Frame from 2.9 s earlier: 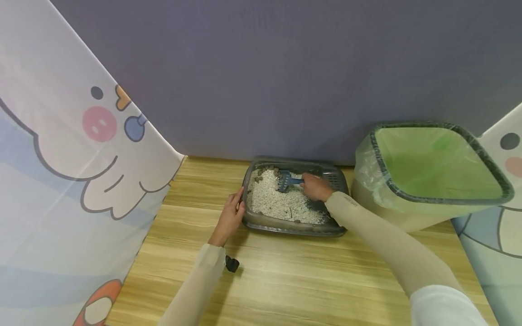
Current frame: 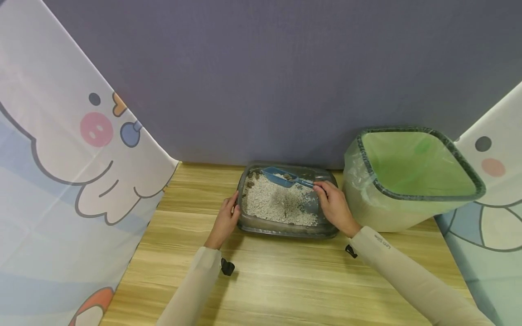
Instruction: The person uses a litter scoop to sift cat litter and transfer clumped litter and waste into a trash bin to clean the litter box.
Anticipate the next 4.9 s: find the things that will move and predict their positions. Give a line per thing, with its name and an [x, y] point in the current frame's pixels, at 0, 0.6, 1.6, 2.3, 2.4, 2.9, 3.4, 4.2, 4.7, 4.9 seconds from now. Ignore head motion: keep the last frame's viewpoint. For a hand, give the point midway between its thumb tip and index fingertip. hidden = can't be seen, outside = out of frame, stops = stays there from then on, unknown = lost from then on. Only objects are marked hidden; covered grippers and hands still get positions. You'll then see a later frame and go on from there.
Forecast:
blue slotted litter scoop: [286, 178] [293, 172] [289, 169] [352, 133] [375, 129] [430, 151] [423, 141] [293, 189] [280, 185] [279, 182]
right hand: [315, 187] [317, 184] [317, 180] [391, 150] [417, 147] [483, 170] [466, 171] [308, 188] [297, 185] [295, 182]

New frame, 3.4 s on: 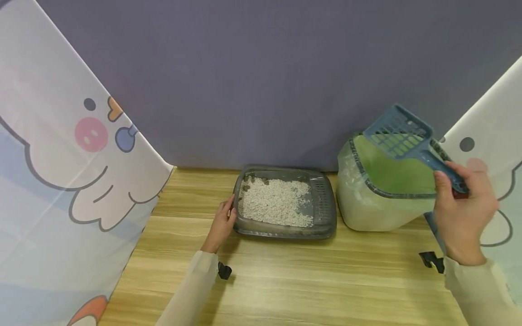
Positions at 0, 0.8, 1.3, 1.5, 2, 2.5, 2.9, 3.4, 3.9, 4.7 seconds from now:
blue slotted litter scoop: [411, 141] [289, 190] [276, 187] [275, 184] [266, 184] [259, 195] [272, 187] [280, 178] [282, 178] [332, 142]
right hand: [452, 168] [303, 189] [293, 187] [291, 184] [278, 185] [276, 196] [294, 192] [303, 192] [306, 190] [369, 158]

